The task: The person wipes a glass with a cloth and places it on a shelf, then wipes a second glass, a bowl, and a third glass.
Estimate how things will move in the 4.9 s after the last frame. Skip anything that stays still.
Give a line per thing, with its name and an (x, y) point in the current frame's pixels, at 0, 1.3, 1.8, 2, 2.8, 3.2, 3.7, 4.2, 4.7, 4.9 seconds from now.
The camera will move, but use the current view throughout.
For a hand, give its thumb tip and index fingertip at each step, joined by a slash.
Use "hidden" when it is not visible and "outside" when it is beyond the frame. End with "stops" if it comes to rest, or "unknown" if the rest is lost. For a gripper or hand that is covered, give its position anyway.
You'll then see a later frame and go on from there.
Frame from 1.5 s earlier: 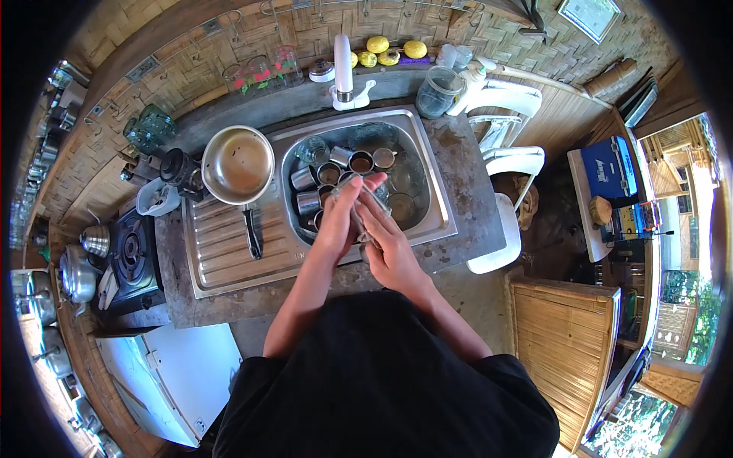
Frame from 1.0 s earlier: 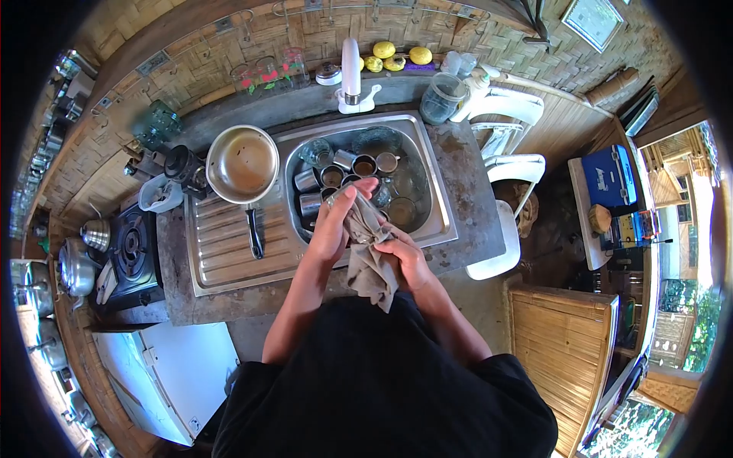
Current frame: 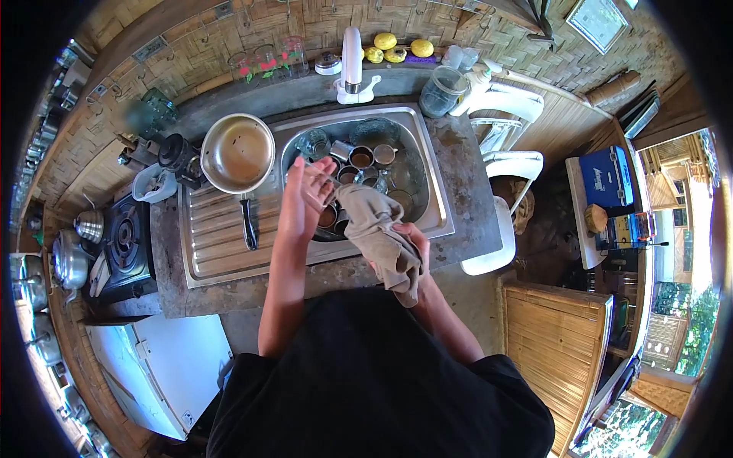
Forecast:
grey-beige drying cloth: (381, 238) (362, 187) (356, 197) (367, 191) (381, 190) (386, 183) (376, 205) (391, 233) (368, 204) (384, 228)
clear drinking glass: (326, 192) hidden hidden hidden (358, 205) (363, 190) (365, 191) (373, 198) (358, 201) (372, 200)
left hand: (296, 163)/(325, 167) (339, 181)/(358, 175) (340, 185)/(360, 182) (348, 183)/(364, 179) (358, 196)/(355, 199) (360, 205)/(360, 201) (364, 207)/(366, 202) (369, 211)/(369, 208) (356, 198)/(357, 200) (367, 199)/(369, 200)
right hand: (400, 224)/(371, 220) (359, 202)/(354, 179) (357, 210)/(351, 187) (372, 184)/(366, 168) (389, 179)/(389, 171) (371, 194)/(378, 172) (381, 173)/(372, 170) (384, 174)/(364, 187) (374, 201)/(368, 173) (387, 184)/(367, 187)

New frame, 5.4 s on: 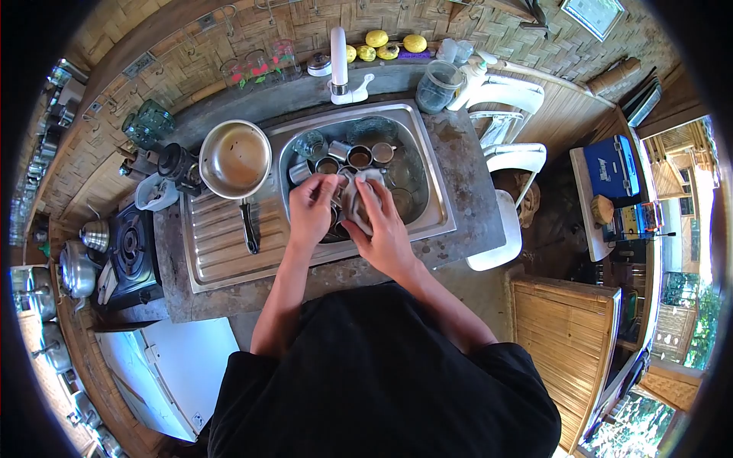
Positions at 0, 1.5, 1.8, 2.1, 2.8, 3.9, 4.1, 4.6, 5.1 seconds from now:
grey-beige drying cloth: (360, 200) (374, 173) (398, 171) (377, 187) (416, 221) (481, 177) (492, 161) (483, 184) (502, 155)
clear drinking glass: (345, 192) (375, 163) (363, 197) (365, 195) (411, 206) (481, 165) (490, 167) (508, 152) (504, 150)
left hand: (334, 179)/(340, 184) (362, 184)/(362, 183) (371, 212)/(369, 210) (367, 206)/(365, 203) (407, 214)/(405, 211) (470, 159)/(467, 162) (477, 164)/(476, 165) (495, 154)/(496, 156) (488, 153)/(485, 156)
right hand: (348, 223)/(364, 179) (391, 177)/(364, 174) (432, 152)/(403, 148) (376, 197)/(374, 177) (421, 175)/(399, 195) (502, 171)/(490, 168) (504, 177)/(502, 158) (513, 165)/(496, 156) (534, 156)/(521, 140)

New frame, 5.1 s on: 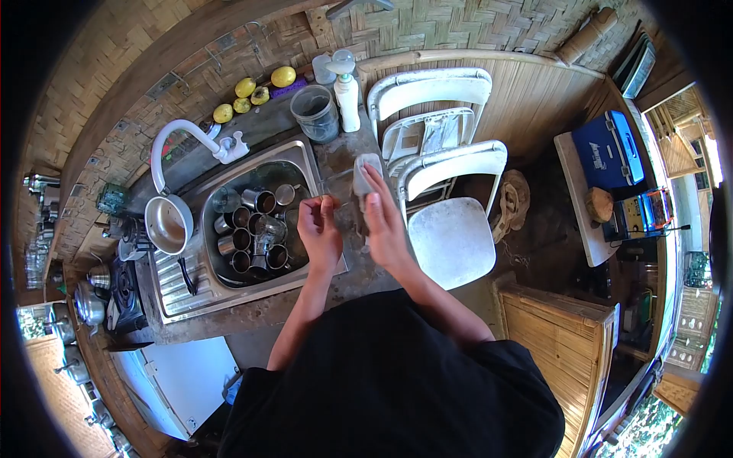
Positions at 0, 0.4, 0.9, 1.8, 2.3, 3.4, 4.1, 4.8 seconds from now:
grey-beige drying cloth: (365, 189) (360, 206) (367, 232) (359, 235) stops
clear drinking glass: (342, 190) (351, 204) (319, 197) (194, 264) hidden hidden hidden hidden
left hand: (327, 197)/(329, 200) (331, 201)/(333, 204) (295, 206)/(300, 205) (196, 283)/(176, 262) unknown
right hand: (378, 191)/(370, 170) (375, 194)/(369, 183) (338, 256)/(341, 231) (188, 282)/(183, 247) unknown

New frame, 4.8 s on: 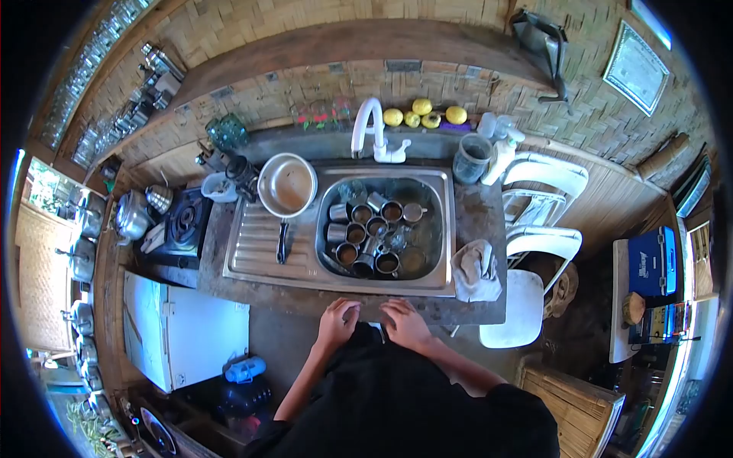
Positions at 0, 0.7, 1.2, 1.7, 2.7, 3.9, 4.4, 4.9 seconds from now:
grey-beige drying cloth: (475, 271) (475, 271) (475, 271) (475, 271) (475, 271) (456, 281) (410, 273) (392, 267)
shallow patterned glass bowl: (395, 237) (386, 242) (388, 242) (379, 254) (380, 243) (389, 256) hidden hidden
left hand: (357, 306)/(357, 303) (350, 275)/(352, 271) (372, 253)/(370, 242) (382, 256)/(382, 245) (366, 249)/(369, 225) (378, 241)/(391, 240) (385, 236)/(412, 242) (370, 229)/(401, 231)
right hand: (386, 317)/(383, 308) (384, 246)/(384, 241) (400, 248)/(402, 233) (438, 233)/(445, 229) (376, 268)/(380, 269) (465, 279)/(470, 263) (399, 273)/(420, 246) (379, 268)/(393, 235)

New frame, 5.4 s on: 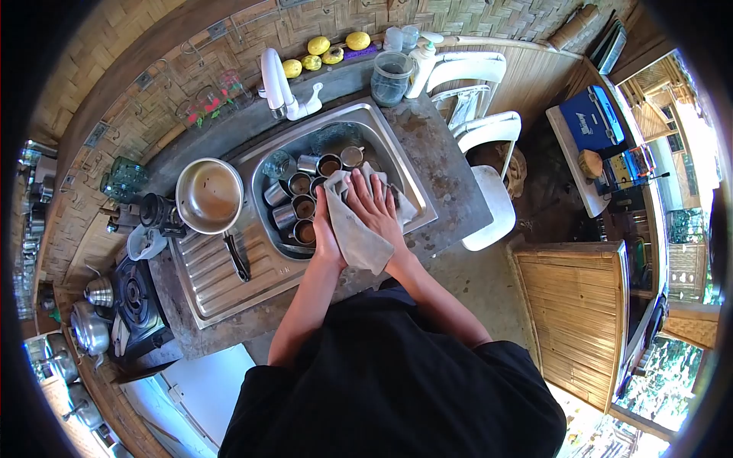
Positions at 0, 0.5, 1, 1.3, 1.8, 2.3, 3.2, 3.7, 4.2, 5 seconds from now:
grey-beige drying cloth: (363, 221) (343, 213) (340, 219) (323, 233) (320, 231) (346, 213) (349, 213) (364, 198) (332, 203) (312, 210)
left hand: (314, 188)/(349, 172) (296, 190)/(331, 174) (296, 198)/(329, 180) (276, 191)/(327, 177) (269, 195)/(313, 177) (278, 201)/(304, 180) (293, 192)/(312, 192) (299, 203)/(304, 209) (295, 203)/(320, 193) (263, 203)/(302, 178)
right hand: (344, 225)/(345, 184) (328, 212)/(333, 173) (329, 211)/(329, 171) (316, 255)/(305, 217) (294, 267)/(287, 213) (290, 255)/(293, 190) (343, 194)/(338, 181) (366, 182)/(371, 161) (319, 230)/(322, 187) (299, 237)/(288, 205)

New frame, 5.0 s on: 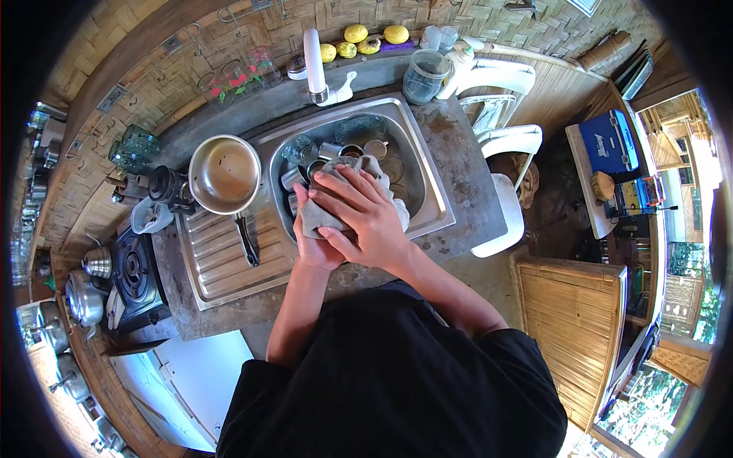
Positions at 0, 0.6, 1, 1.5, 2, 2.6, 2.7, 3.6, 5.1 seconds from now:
grey-beige drying cloth: (344, 204) (338, 171) (347, 171) (360, 182) (372, 170) (369, 182) (368, 179) (389, 184) (458, 203)
shallow patterned glass bowl: hidden hidden hidden hidden (367, 210) (354, 221) (357, 223) (357, 187) (281, 218)
left hand: (288, 190)/(334, 169) (304, 192)/(361, 171) (350, 197)/(372, 190) (371, 211)/(379, 219) (350, 214)/(363, 195) (321, 182)/(355, 182) (331, 185)/(356, 182) (320, 168)/(344, 154) (247, 223)/(247, 213)
right hand: (326, 231)/(318, 196) (336, 186)/(338, 160) (352, 175)/(350, 152) (355, 191)/(350, 167) (369, 157)/(366, 159) (358, 178)/(364, 181) (358, 173)/(366, 175) (385, 165)/(386, 150) (322, 210)/(316, 199)

